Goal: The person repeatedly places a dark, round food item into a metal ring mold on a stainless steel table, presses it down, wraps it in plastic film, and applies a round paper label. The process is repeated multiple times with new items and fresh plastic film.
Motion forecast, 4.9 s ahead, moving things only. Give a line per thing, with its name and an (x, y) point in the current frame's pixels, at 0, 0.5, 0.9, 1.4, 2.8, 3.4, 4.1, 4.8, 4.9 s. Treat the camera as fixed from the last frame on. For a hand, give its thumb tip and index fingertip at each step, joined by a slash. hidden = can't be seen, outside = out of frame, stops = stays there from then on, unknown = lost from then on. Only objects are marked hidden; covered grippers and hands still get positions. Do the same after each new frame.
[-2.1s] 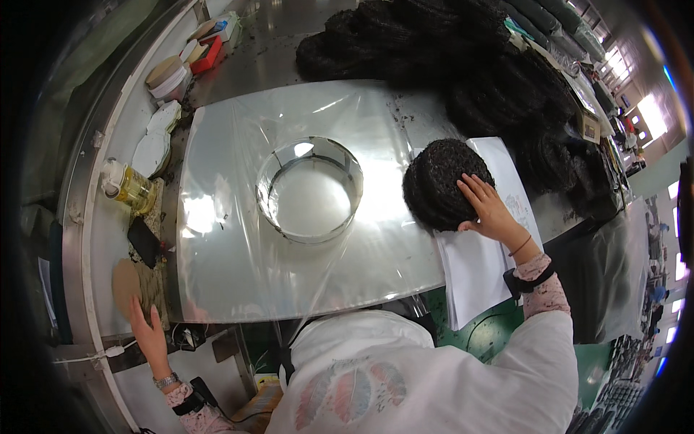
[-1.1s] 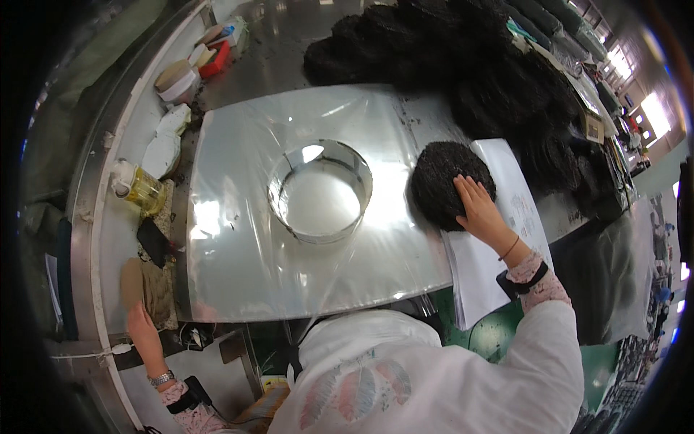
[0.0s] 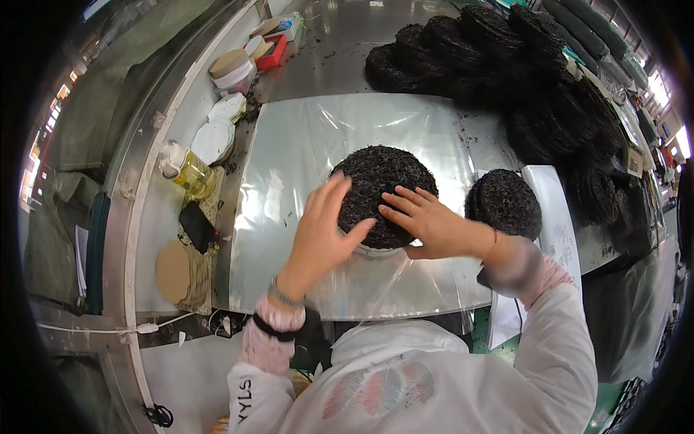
metal ring mold: (380, 226) (382, 197) (393, 209) (411, 232) (409, 249) stops
dark round seaweed cake: (384, 195) (381, 202) (388, 216) (397, 235) (403, 241) (403, 241) hidden hidden hidden
dark round seaweed cake stack: (504, 207) (504, 207) (504, 207) (504, 207) (500, 213) (485, 180) (453, 164) (425, 184) (403, 230)
clear plastic film sheet: (371, 208) (379, 203) (382, 172) (393, 224) (392, 236) stops
left hand: (367, 222)/(346, 180) (375, 231)/(362, 193) (433, 307)/(442, 285) (443, 281)/(451, 272) (424, 294)/(438, 282) (393, 262)/(400, 244) (372, 220)/(363, 189) (318, 185)/(336, 169) (331, 203)/(338, 176)
right hand: (405, 248)/(384, 207) (388, 233)/(375, 185) (393, 236)/(392, 215) (386, 259)/(385, 217) (483, 254)/(504, 206) (499, 245)/(510, 199) (486, 215)/(490, 179) (480, 229)/(472, 199) (450, 245)/(449, 204)

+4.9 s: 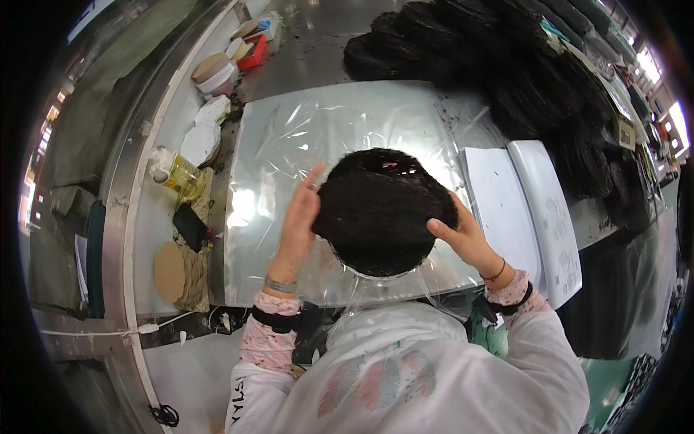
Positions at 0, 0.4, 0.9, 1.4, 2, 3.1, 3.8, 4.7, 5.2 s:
dark round seaweed cake stack: (383, 210) (388, 211) (380, 221) (379, 222) (378, 229) (377, 224) (384, 229) (381, 232) (399, 251)
clear plastic film sheet: (371, 215) (371, 215) (371, 215) (371, 215) (371, 215) (371, 215) (370, 243) (369, 241) (383, 253)
left hand: (308, 190)/(316, 164) (349, 213)/(330, 180) (372, 206)/(341, 163) (385, 239)/(382, 223) (385, 246)/(379, 245) (295, 259)/(285, 252) (317, 341)/(323, 319) (449, 323)/(464, 308) (365, 324)/(358, 303)
right hand: (430, 221)/(429, 182) (426, 216)/(433, 181) (399, 202)/(409, 185) (400, 200)/(409, 183) (402, 208)/(415, 180) (366, 251)/(350, 216) (365, 248)/(350, 214) (355, 238)/(345, 202) (378, 265)/(364, 228)

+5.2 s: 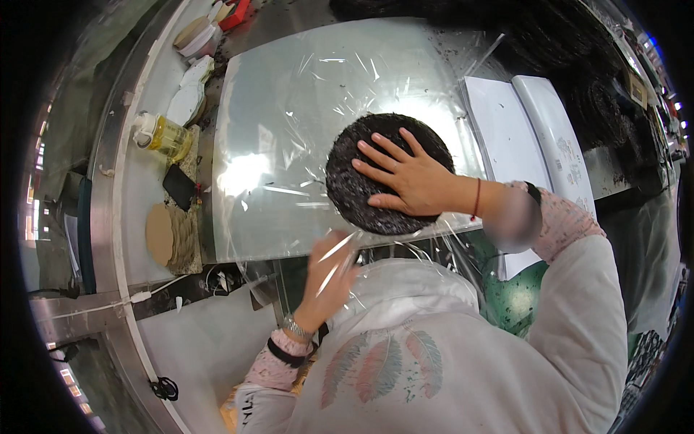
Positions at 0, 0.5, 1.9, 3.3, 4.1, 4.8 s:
clear plastic film sheet: (380, 190) (389, 161) (370, 157) (394, 169) (394, 179) (394, 179)
round white printed label: hidden hidden hidden hidden (567, 160) (395, 181)
left hand: (362, 271)/(352, 246) (397, 194)/(375, 150) (407, 183)/(361, 131) (410, 207)/(410, 184) (406, 202)/(414, 178) (399, 214)/(408, 186)
right hand: (372, 201)/(355, 160) (401, 206)/(379, 185) (390, 179)/(389, 158) (412, 121)/(397, 119) (551, 178)/(554, 164) (442, 217)/(421, 185)

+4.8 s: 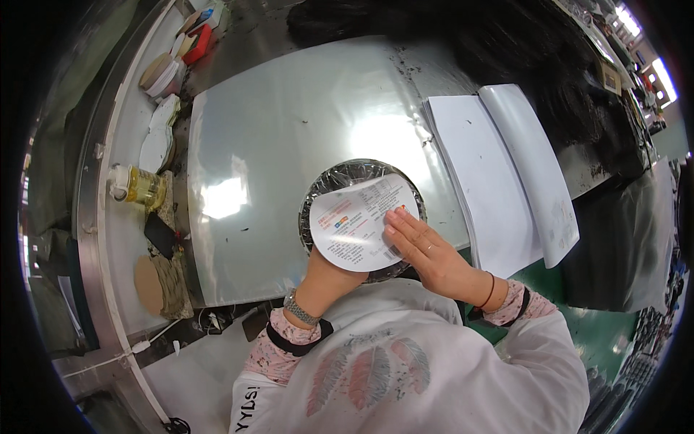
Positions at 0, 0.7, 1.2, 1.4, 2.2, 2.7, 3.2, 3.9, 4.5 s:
metal ring mold: (363, 220) (363, 220) (365, 222) (361, 224) (384, 228) (271, 261) (296, 205) (342, 198) (318, 260)
dark round seaweed cake stack: (363, 220) (363, 220) (363, 220) (363, 220) (380, 227) (372, 224) hidden hidden hidden
clear plastic film sheet: (363, 217) (363, 217) (363, 217) (363, 217) (380, 227) (372, 224) hidden hidden hidden
round white printed label: (363, 224) (361, 222) (360, 222) (361, 222) (377, 218) (372, 224) hidden hidden hidden
left hand: (371, 251)/(378, 223) (377, 253)/(371, 209) (330, 251)/(333, 227) (287, 218)/(298, 201) (340, 205)/(339, 186) (208, 264)/(201, 255) (244, 238)/(235, 229) (310, 264)/(303, 261) (272, 213)/(264, 211)
right hand: (414, 251)/(389, 227) (359, 223)/(348, 183) (342, 246)/(328, 200) (338, 259)/(326, 206) (348, 254)/(339, 205) (416, 192)/(406, 180) outside (390, 245)/(396, 230) (382, 288)/(383, 280)

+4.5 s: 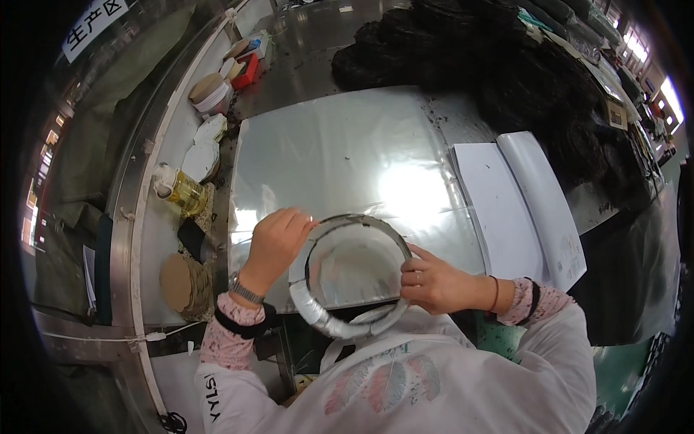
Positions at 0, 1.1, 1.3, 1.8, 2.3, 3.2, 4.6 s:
metal ring mold: (352, 277) (346, 183) stops
clear plastic film sheet: (342, 201) (356, 206) stops
dark round seaweed cake: hidden (574, 152) (572, 156) (583, 144) (492, 190) (489, 186) (344, 170)
left hand: (317, 231)/(310, 228) (300, 304)/(294, 278) (303, 307)/(299, 279) (265, 286)/(256, 270) (193, 285)/(178, 278) (179, 293)/(175, 289) (337, 194)/(308, 156)
right hand: (407, 305)/(409, 297) (594, 168)/(595, 166) (588, 172)/(589, 175) (591, 168)/(594, 162) (518, 201)/(529, 198) (501, 224)/(496, 190) (372, 205)/(348, 183)

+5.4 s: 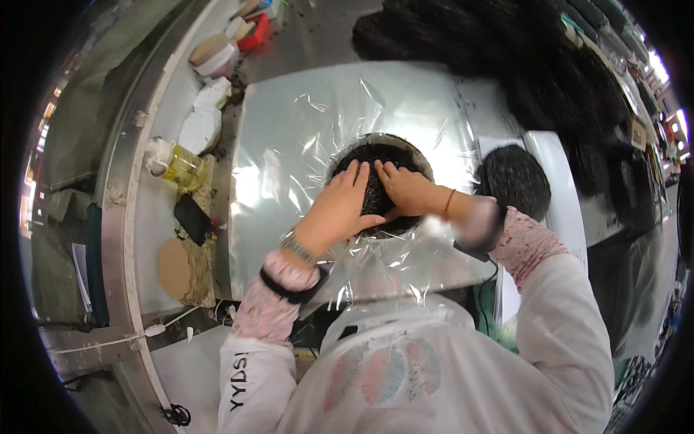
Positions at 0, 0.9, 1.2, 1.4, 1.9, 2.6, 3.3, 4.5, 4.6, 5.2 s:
metal ring mold: (381, 187) (392, 219) (393, 220) (397, 221) (400, 221) (394, 221) stops
clear plastic film sheet: (371, 195) (389, 217) (393, 214) (392, 219) (403, 211) (397, 216) (390, 219) stops
dark round seaweed cake: (378, 189) (391, 221) (391, 222) (392, 223) (389, 225) (389, 225) (389, 225) hidden hidden hidden
dark round seaweed cake: (514, 184) (514, 184) (514, 184) (514, 184) (514, 184) (511, 189) (424, 194) (393, 220) stops
left hand: (381, 226)/(363, 164) (415, 234)/(421, 201) (409, 228)/(415, 199) (376, 134)/(364, 121) (352, 162)/(349, 134) (366, 172)/(357, 168) (334, 178)/(335, 166) (383, 255)/(372, 197) (383, 255)/(372, 196) (383, 243)/(373, 196)
right hand: (389, 221)/(379, 162) (456, 173)/(459, 178) (488, 164)/(493, 144) (371, 232)/(374, 203) (404, 183)/(398, 158) (500, 217)/(507, 188) (454, 231)/(446, 207) (473, 190)/(478, 155) (476, 186)/(479, 156) (524, 201)/(528, 176)

